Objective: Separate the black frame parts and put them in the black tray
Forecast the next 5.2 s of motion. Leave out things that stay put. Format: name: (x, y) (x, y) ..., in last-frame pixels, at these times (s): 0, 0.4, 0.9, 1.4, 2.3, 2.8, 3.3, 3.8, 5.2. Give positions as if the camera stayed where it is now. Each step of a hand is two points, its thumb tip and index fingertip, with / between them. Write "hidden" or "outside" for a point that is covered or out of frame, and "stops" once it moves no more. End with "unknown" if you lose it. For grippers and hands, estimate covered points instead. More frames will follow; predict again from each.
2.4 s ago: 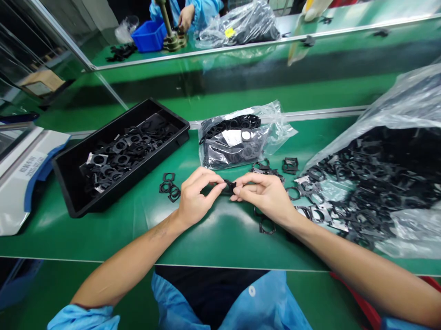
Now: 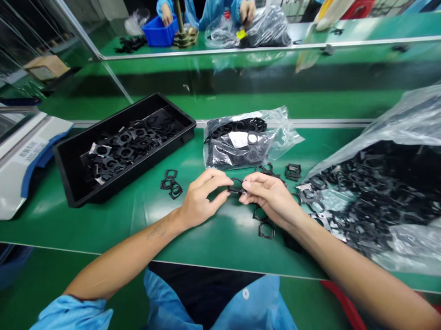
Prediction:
left hand: (227, 187)/(232, 185) (227, 185)/(229, 185) (228, 190)/(229, 193) (233, 194)/(231, 190) (233, 196)/(236, 193) (231, 192)/(233, 192) (234, 198)/(236, 196) (232, 186)/(228, 183) (235, 188)/(230, 186)

